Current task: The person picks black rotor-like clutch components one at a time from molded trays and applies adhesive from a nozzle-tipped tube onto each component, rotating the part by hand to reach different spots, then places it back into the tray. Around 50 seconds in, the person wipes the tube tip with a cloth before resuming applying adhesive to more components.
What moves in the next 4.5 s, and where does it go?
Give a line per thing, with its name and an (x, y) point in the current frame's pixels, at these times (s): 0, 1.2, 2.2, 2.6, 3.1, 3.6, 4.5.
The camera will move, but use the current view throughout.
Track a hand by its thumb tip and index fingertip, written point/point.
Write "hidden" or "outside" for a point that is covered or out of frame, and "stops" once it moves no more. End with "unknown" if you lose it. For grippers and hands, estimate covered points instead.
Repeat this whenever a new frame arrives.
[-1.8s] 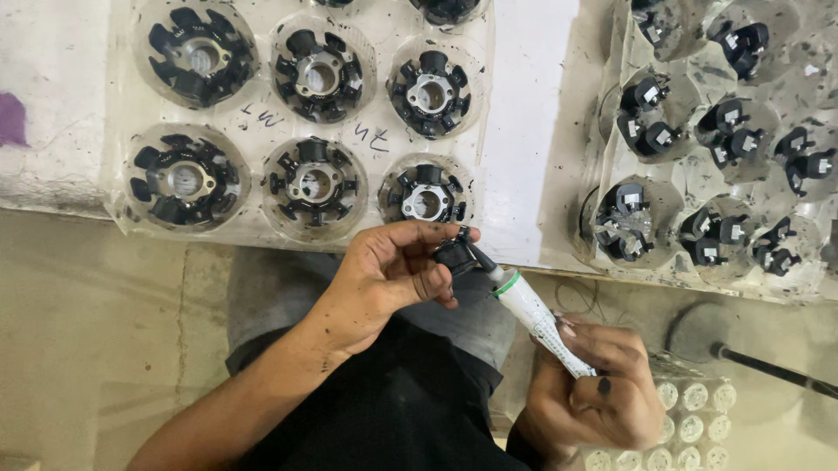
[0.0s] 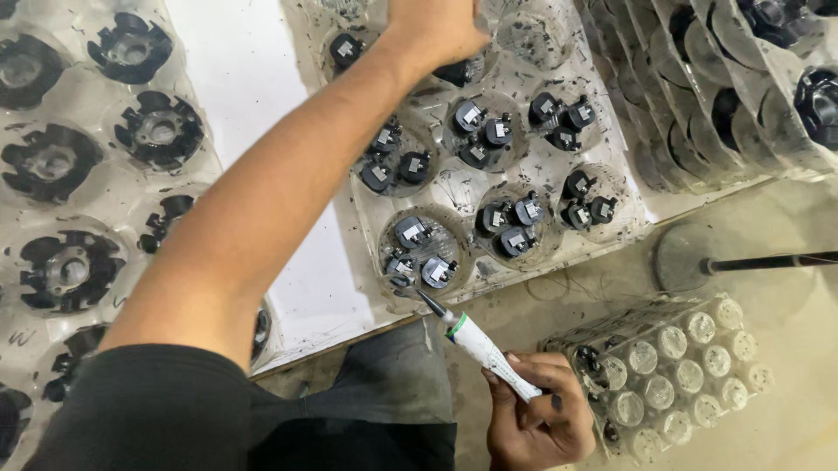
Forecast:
white adhesive tube with nozzle: (481, 347) (468, 356) (329, 421) (330, 416) (330, 415) (345, 410) (335, 412)
small black coil: (452, 69) (429, 59) stops
small black coil: hidden (320, 285) (228, 366) (236, 358) (241, 352) (264, 364) (257, 375)
left hand: (483, 38)/(473, 17) (335, 321)/(325, 249) (232, 401)/(207, 346) (239, 398)/(221, 336) (246, 388)/(227, 331) (253, 397)/(256, 346) (223, 404)/(261, 359)
right hand: (491, 364)/(525, 405) (466, 389)/(520, 417) (364, 425)/outside (364, 424)/outside (363, 425)/outside (377, 413)/outside (360, 415)/outside

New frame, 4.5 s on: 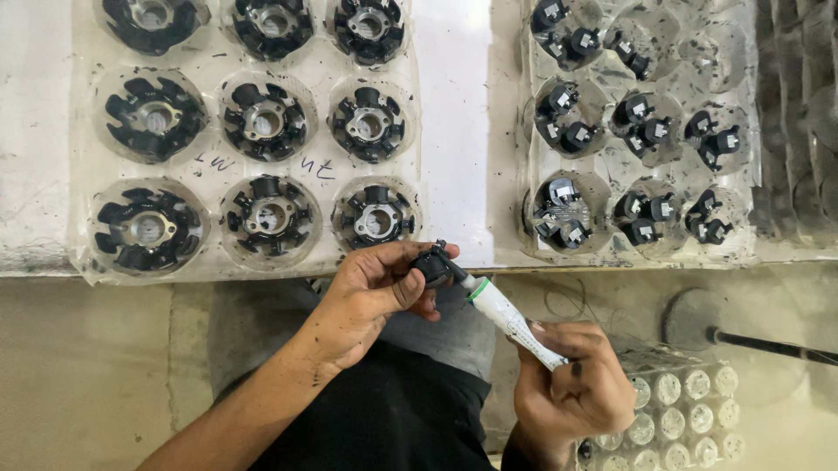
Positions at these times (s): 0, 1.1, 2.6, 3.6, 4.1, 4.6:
white adhesive tube with nozzle: (505, 315) (576, 274) (640, 72) (557, 55) outside outside
small black coil: (433, 266) (552, 70) (635, 35) stops
left hand: (421, 276)/(444, 253) (545, 97)/(555, 58) outside outside outside outside/(756, 55)
right hand: (525, 324)/(565, 390) (587, 287)/(619, 332) (677, 83)/(752, 93) (585, 68)/(653, 57) outside outside

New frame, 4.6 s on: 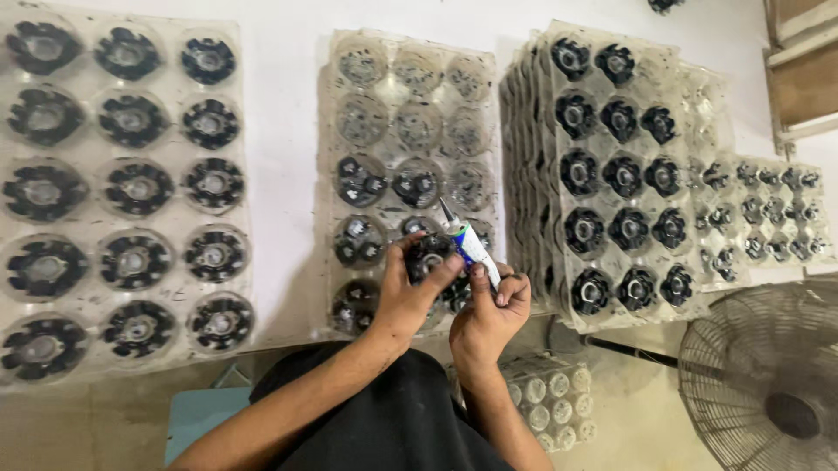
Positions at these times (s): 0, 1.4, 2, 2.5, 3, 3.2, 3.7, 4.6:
white adhesive tube with nozzle: (473, 249) (656, 273) (689, 305) (684, 307) (683, 311) (683, 310) (687, 304) (696, 295)
black ring stator with metal hub: (431, 260) (586, 234) (732, 249) (711, 252) (690, 252) (669, 249) (648, 252) (652, 239)
left hand: (445, 262)/(424, 238) (544, 206)/(565, 195) (705, 242)/(695, 222) (687, 243)/(681, 224) (661, 232)/(668, 218) (628, 227)/(650, 208) (608, 228)/(638, 221) (616, 213)/(650, 213)
right hand: (481, 271)/(501, 296) (663, 289)/(702, 312) (705, 313)/(749, 349) (711, 315)/(741, 352) (710, 321)/(740, 356) (708, 321)/(742, 357) (711, 316)/(744, 350) (709, 304)/(750, 343)

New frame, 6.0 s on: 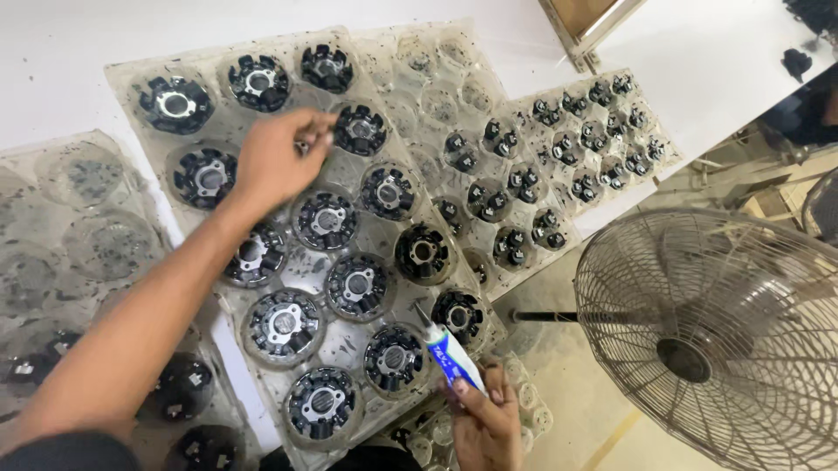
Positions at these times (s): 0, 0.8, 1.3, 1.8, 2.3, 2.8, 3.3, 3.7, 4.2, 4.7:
white adhesive tube with nozzle: (452, 357) outside outside outside outside outside outside (46, 110) (64, 206) (162, 437)
clear molded tray of stators: outside outside outside outside outside outside outside (55, 345) outside outside
black ring stator with metal hub: outside outside outside outside outside outside outside (72, 423) (10, 461) (10, 461)
left hand: (321, 137)/(326, 120) outside outside outside outside outside outside outside outside outside
right hand: (461, 389)/(490, 392) outside outside outside outside unknown

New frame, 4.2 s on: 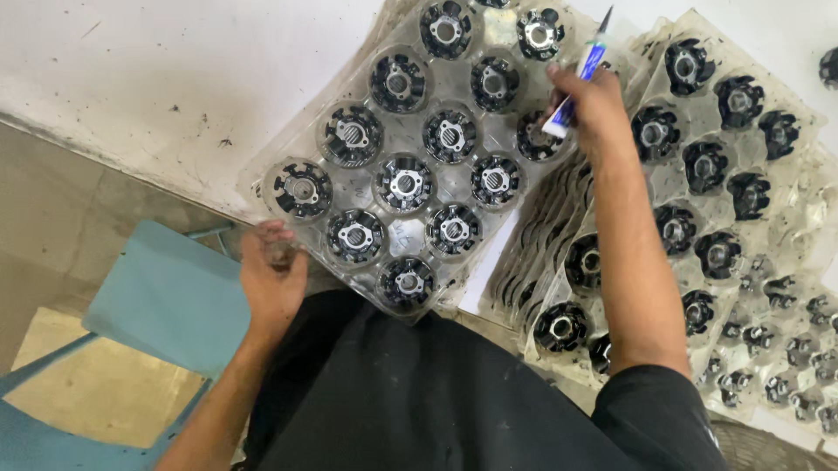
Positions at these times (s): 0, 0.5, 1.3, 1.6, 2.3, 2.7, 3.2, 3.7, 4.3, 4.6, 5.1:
white adhesive tube with nozzle: (579, 81) (507, 269) (472, 296) (462, 284) (430, 273) (419, 285) (416, 286) (419, 285) (426, 276) (426, 278) (434, 278)
black ring stator with metal hub: (405, 183) (405, 183) (361, 221) (271, 151) (166, 106) outside outside outside (62, 70) (26, 42) (108, 65)
left hand: (303, 249)/(279, 226) (361, 181)/(360, 164) (372, 247)/(370, 209) (304, 212)/(293, 117) (217, 75)/(316, 65) (266, 160)/(337, 123) (307, 156)/(360, 134) (303, 133)/(357, 118) (297, 119)/(356, 123) (300, 120)/(360, 129) (316, 131)/(372, 146)
right hand: (555, 72)/(561, 86) (497, 273)/(500, 248) (465, 309)/(495, 333) (455, 305)/(493, 338) (438, 287)/(466, 348) (448, 304)/(446, 365) (437, 319)/(445, 372) (438, 316)/(446, 364) (446, 297)/(449, 368) (447, 305)/(452, 368) (454, 305)/(466, 329)

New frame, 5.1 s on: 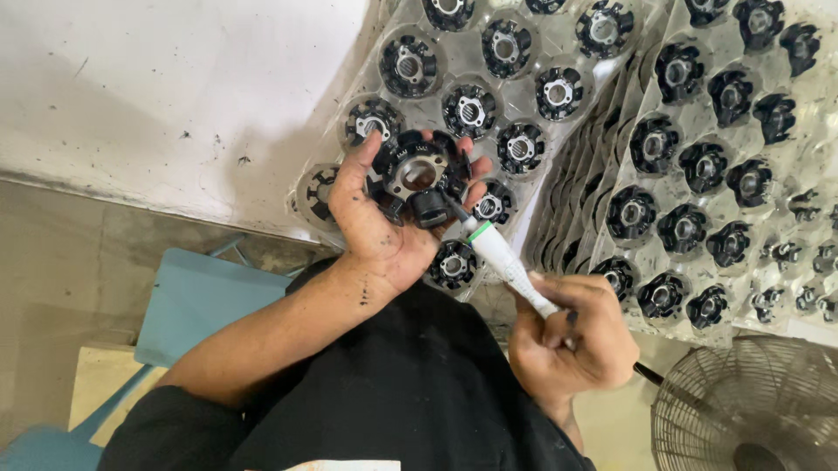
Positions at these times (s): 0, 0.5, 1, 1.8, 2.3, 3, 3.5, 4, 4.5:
white adhesive tube with nozzle: (504, 262) (591, 283) (627, 251) (599, 314) (602, 316) (600, 313) (620, 309) (600, 304) (596, 290)
black ring stator with metal hub: (419, 175) (456, 189) (469, 202) stops
black ring stator with metal hub: (401, 233) (401, 233) (401, 233) (571, 303) (575, 295) (559, 266) (520, 253) (509, 248) (507, 241)
left hand: (366, 138)/(424, 142) (435, 158)/(445, 145) (427, 247)/(398, 229) (533, 317)/(560, 236) (562, 287)/(581, 247) (534, 248)/(562, 221) (464, 233)/(509, 201) (458, 219)/(503, 204) (456, 208)/(503, 198)
right hand: (527, 284)/(549, 306) (603, 298)/(639, 347) (636, 276)/(668, 291) (623, 319)/(672, 364) (632, 326)/(671, 383) (625, 325)/(662, 376) (636, 313)/(671, 376) (625, 315)/(659, 369) (610, 301)/(663, 352)

